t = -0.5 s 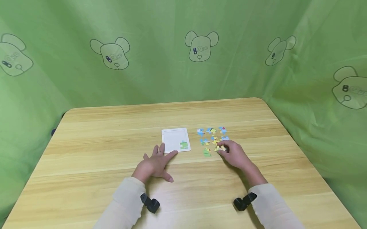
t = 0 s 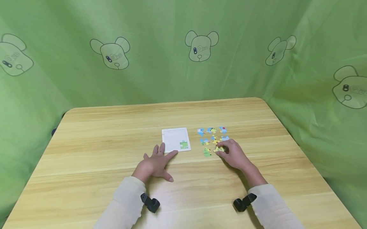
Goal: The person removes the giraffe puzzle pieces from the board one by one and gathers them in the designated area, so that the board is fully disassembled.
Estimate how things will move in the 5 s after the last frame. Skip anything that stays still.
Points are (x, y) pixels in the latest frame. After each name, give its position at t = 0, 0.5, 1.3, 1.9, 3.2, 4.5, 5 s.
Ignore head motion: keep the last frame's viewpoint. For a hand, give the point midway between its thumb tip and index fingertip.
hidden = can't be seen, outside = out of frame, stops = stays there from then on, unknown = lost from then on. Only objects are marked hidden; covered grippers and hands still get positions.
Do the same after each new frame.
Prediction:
green corner puzzle piece: (183, 145) (183, 145) (183, 145) (183, 145) (184, 144) (181, 142) (191, 139)
right hand: (225, 149) (225, 149) (216, 141) (197, 141) (191, 143) (189, 143) (200, 138)

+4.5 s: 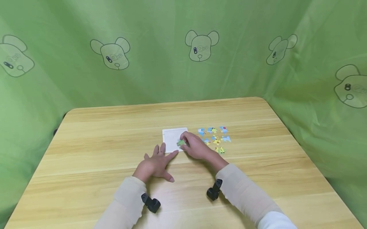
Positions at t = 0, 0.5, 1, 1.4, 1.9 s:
green corner puzzle piece: (181, 142) (192, 139) (224, 139) (231, 147) hidden
right hand: (190, 143) (201, 138) (232, 138) (240, 145) unknown

